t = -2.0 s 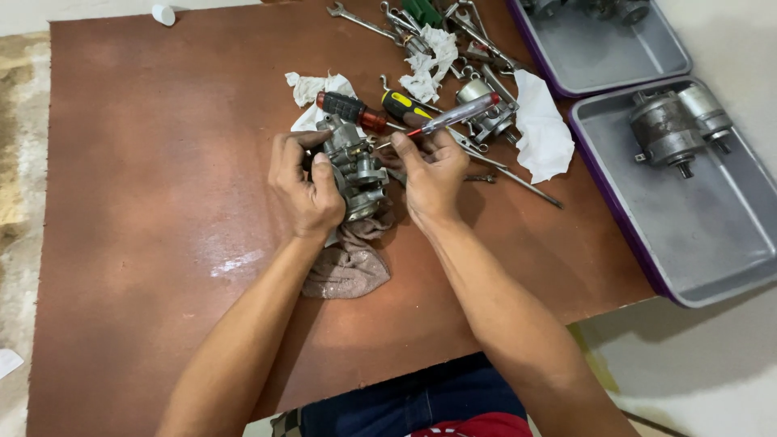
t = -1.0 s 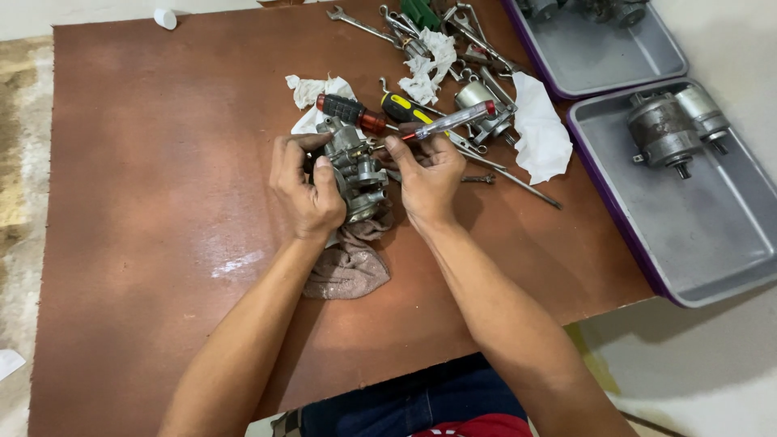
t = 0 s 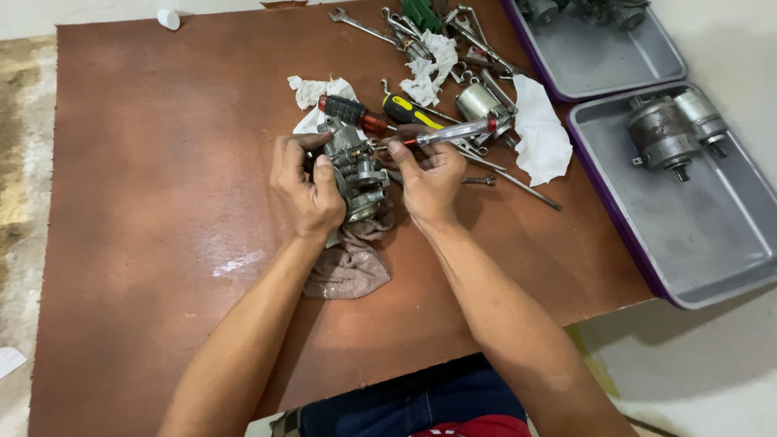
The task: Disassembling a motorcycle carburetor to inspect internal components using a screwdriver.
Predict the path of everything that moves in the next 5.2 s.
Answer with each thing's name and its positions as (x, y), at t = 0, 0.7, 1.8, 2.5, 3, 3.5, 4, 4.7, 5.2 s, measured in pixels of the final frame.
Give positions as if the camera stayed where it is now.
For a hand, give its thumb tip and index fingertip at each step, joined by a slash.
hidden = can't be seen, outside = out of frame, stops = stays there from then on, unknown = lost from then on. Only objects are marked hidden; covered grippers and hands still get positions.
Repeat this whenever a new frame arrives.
clear-handled screwdriver with red shaft: (439, 135) (439, 135) (439, 134) (441, 129) (443, 142) (408, 136) (399, 131) stops
left hand: (323, 152)/(329, 139) (325, 154)/(331, 139) (329, 153)/(333, 140) (329, 152)/(334, 139) (331, 153)/(333, 140) (327, 152)/(332, 139) (333, 155)/(338, 140) (340, 156)/(342, 141) (347, 157)/(345, 143)
right hand: (389, 144)/(402, 130) (388, 149)/(405, 121) (389, 148)/(411, 118) (390, 147)/(390, 142) (386, 158)/(382, 146) (411, 161)/(417, 160) (385, 155)/(377, 149) (384, 160)/(383, 153) (391, 157)/(391, 154)

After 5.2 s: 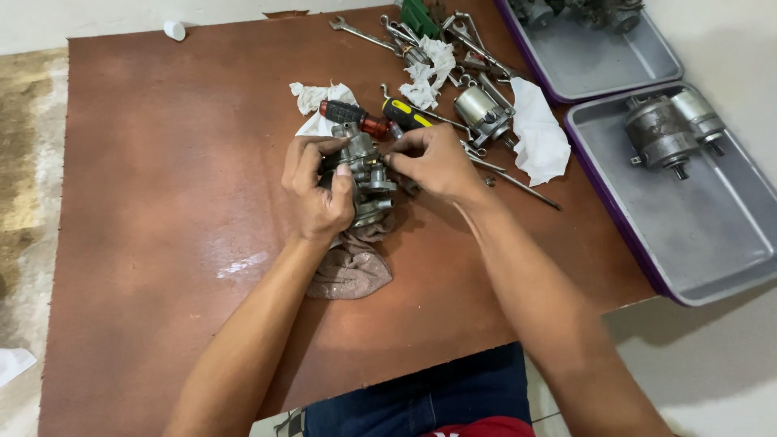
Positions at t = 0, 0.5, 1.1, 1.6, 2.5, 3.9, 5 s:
right hand: (392, 159)/(391, 156) (387, 161)/(390, 153) (392, 158)/(396, 148) (390, 166)/(392, 156) (387, 168)/(391, 160) (397, 169)/(393, 151) (398, 175)/(399, 154)

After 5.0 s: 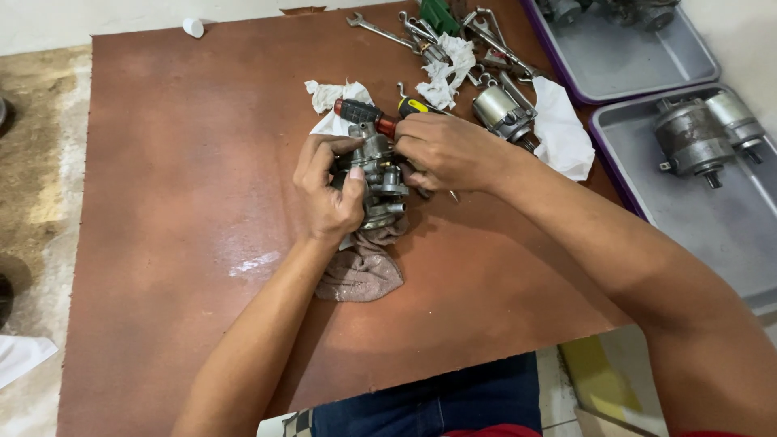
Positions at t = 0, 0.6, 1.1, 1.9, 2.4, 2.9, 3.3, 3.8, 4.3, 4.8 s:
small brass jet: hidden (398, 160) (401, 159) (427, 204) stops
small brass jet: hidden hidden hidden hidden hidden hidden hidden hidden (581, 51) (562, 62)
left hand: (361, 163)/(360, 144) (358, 162)/(357, 143) (357, 161)/(357, 144) (349, 160)/(352, 141) (345, 157)/(351, 138) (346, 157)/(352, 140) (342, 157)/(349, 144) stops
right hand: (409, 172)/(409, 151) (415, 167)/(416, 146) (419, 159)/(418, 151) (435, 207)/(438, 198) (452, 201)/(452, 196) (475, 176)/(480, 167) (589, 79)/(587, 69) (591, 88)/(584, 78) (592, 50)/(595, 41) (574, 61)/(575, 47)

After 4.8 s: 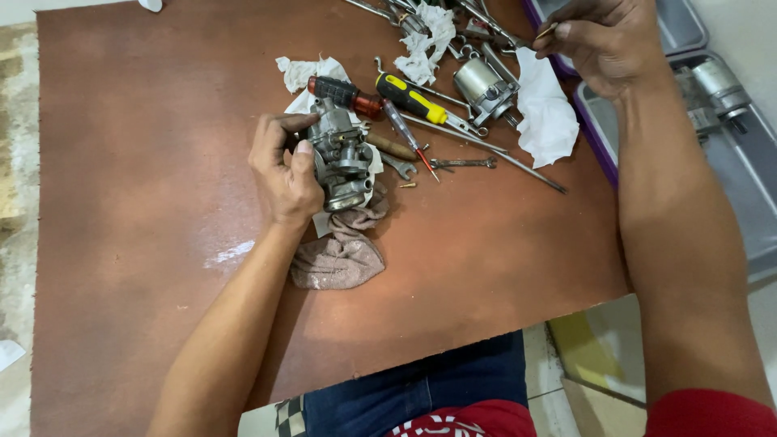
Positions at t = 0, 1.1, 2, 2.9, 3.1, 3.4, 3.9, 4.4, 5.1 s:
clear-handled screwdriver with red shaft: (409, 138) (409, 138) (404, 144) (383, 141) stops
small brass jet: (545, 32) (438, 168) (432, 196) stops
left hand: (307, 143)/(317, 126) (305, 142)/(315, 123) (295, 143)/(316, 122) (278, 138)/(309, 115) (282, 141)/(312, 118) (278, 142)/(308, 113) (286, 156)/(301, 117) (283, 147)/(302, 117) (285, 137)/(309, 118)
right hand: (558, 31)/(558, 15) (449, 171)/(442, 159) (423, 176)/(419, 167) (366, 156)/(364, 141) (364, 161)/(359, 146) (367, 164)/(362, 141) (363, 167)/(363, 139) (366, 164)/(363, 139) (411, 145)/(393, 134)

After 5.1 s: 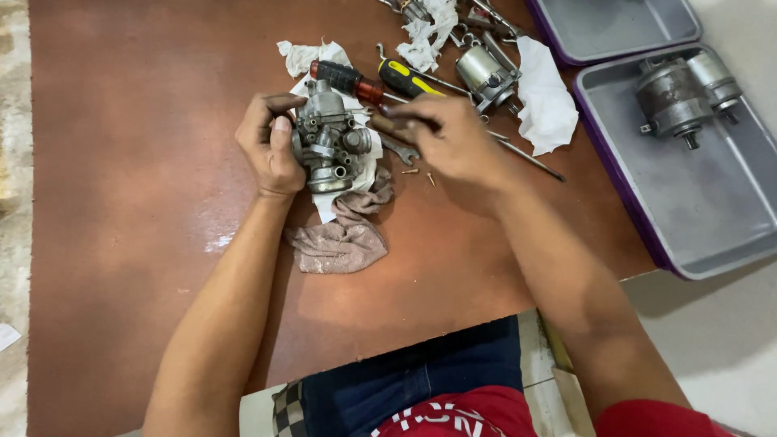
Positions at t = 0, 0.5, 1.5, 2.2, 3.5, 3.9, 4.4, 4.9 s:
metal carburetor: (327, 137) (326, 136) (328, 137) (327, 138) (329, 136) (330, 137) (350, 138) (368, 135)
small brass jet: (410, 171) (410, 171) (410, 171) (411, 133) (346, 115) (345, 112) (377, 111) (387, 142)
left hand: (284, 115)/(308, 97) (281, 113)/(305, 98) (282, 115)/(304, 102) (281, 113)/(304, 98) (285, 109)/(307, 97) (286, 111)/(306, 97) (322, 121)/(332, 105) (377, 141)/(373, 113)
right hand: (411, 128)/(393, 117) (437, 161)/(432, 158) (432, 175)/(428, 169) (409, 144)/(411, 130) (368, 119)/(356, 115) (364, 120)/(354, 114) (384, 111)/(375, 115) (401, 132)/(392, 118)

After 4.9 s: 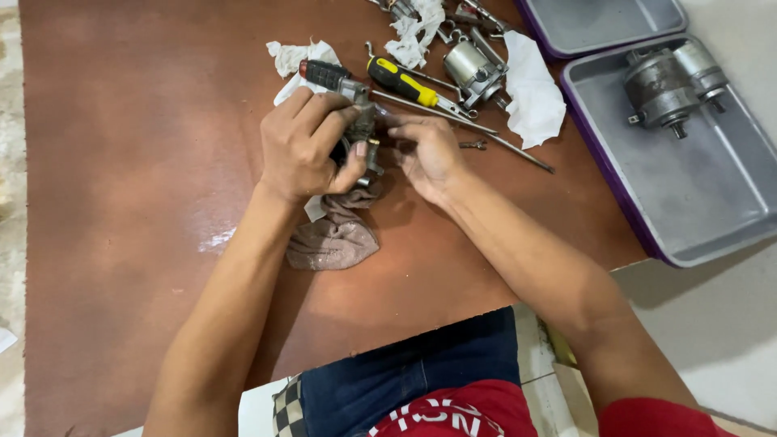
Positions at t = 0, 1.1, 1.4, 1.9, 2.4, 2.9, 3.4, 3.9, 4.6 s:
metal carburetor: (353, 134) (367, 127) (386, 124) (379, 112) (381, 121) (383, 121) (378, 124) (372, 125) (383, 126)
small brass jet: (374, 142) (382, 145) (386, 138) (393, 128) (400, 118) (400, 109) (398, 114) (405, 110) (400, 121)
left hand: (362, 139)/(358, 113) (377, 142)/(366, 121) (421, 145)/(388, 122) (394, 94)/(383, 83) (387, 88)/(376, 86) (378, 78)/(370, 70) (366, 82)/(366, 82) (338, 73)/(357, 78) (367, 94)/(374, 86)
right hand: (388, 132)/(379, 119) (381, 136)/(381, 122) (389, 140)/(388, 125) (398, 117)/(396, 116) (404, 118)/(408, 112) (408, 127)/(400, 107) (404, 135)/(403, 122) (414, 133)/(412, 121) (410, 135)/(411, 124)

